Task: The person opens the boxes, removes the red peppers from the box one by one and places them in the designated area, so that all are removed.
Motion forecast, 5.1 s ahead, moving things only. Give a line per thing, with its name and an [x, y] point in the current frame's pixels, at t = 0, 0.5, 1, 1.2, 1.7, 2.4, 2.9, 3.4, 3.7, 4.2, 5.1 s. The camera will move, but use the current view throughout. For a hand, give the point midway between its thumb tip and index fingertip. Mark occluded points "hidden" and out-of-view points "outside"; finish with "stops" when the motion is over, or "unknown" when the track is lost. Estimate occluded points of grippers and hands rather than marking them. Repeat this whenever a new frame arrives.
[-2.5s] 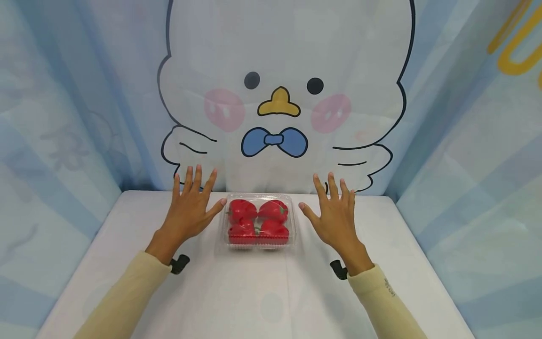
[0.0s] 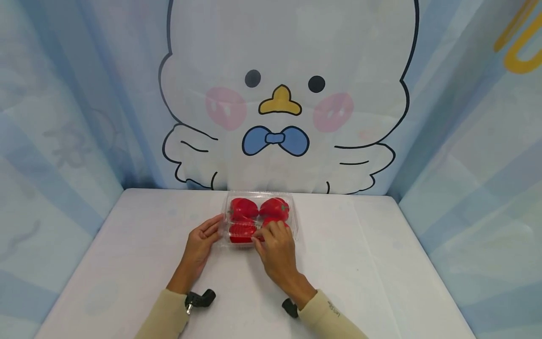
clear plastic clamshell box lid: [259, 211] [260, 207] [260, 204] [262, 202] [264, 194] [264, 183] [265, 174] [264, 170] stops
right hand: [255, 235] [257, 229] [260, 221] [261, 215] [262, 197] [286, 179] [292, 171] [293, 175] [290, 182] [280, 199] [274, 209]

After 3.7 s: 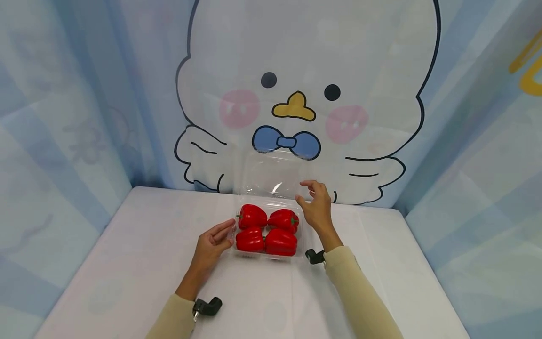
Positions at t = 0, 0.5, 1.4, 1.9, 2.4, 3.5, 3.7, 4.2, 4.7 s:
red bell pepper: [284, 220] [284, 220] [285, 219] [286, 218] [290, 215] [308, 210] [312, 210] [323, 212] [325, 219]
right hand: [299, 190] [289, 206] [282, 216] [283, 213] [287, 209] [309, 204] [314, 204] [327, 206] [329, 213]

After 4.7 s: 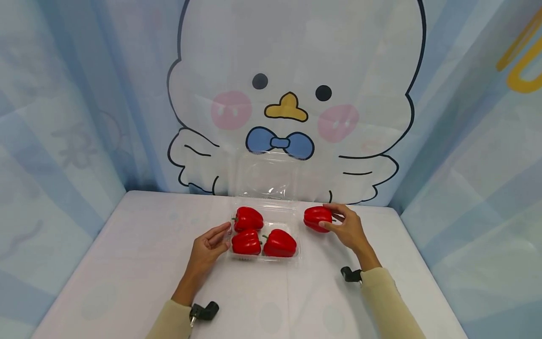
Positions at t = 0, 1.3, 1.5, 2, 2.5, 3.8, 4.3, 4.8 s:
right hand: [323, 212] [321, 217] [321, 217] [319, 213] [307, 216] [274, 235] stops

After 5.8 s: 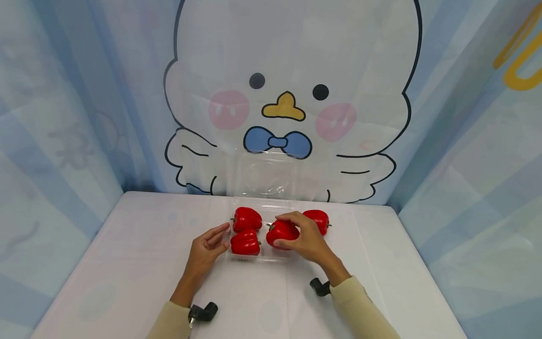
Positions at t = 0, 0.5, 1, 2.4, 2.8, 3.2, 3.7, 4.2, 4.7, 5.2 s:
red bell pepper: [283, 234] [288, 232] [295, 232] [323, 244] [323, 247] stops
right hand: [276, 229] [283, 227] [290, 226] [319, 235] [318, 239] unknown

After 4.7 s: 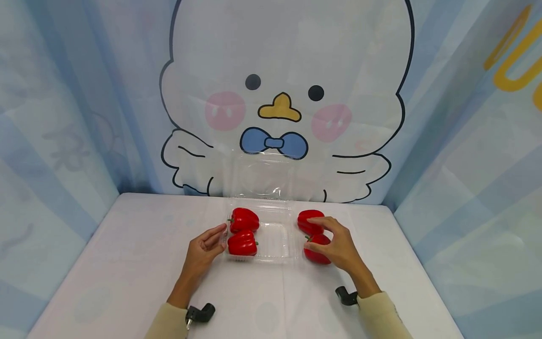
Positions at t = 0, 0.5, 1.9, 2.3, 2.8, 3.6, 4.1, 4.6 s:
right hand: [308, 231] [296, 232] [262, 240] [255, 241] [247, 238] [240, 237] stops

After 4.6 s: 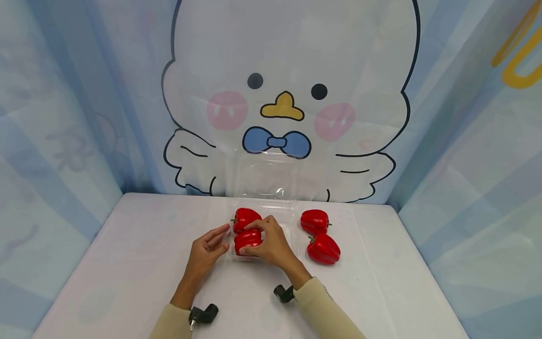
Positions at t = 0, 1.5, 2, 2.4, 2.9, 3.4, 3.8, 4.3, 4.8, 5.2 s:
red bell pepper: [248, 242] [267, 232] [275, 227] [282, 224] [293, 221] [304, 218] [313, 216] [331, 214] [350, 213] [349, 225]
right hand: [246, 237] [264, 227] [272, 221] [280, 218] [291, 214] [302, 211] [313, 210] [333, 207] [351, 205] [361, 209]

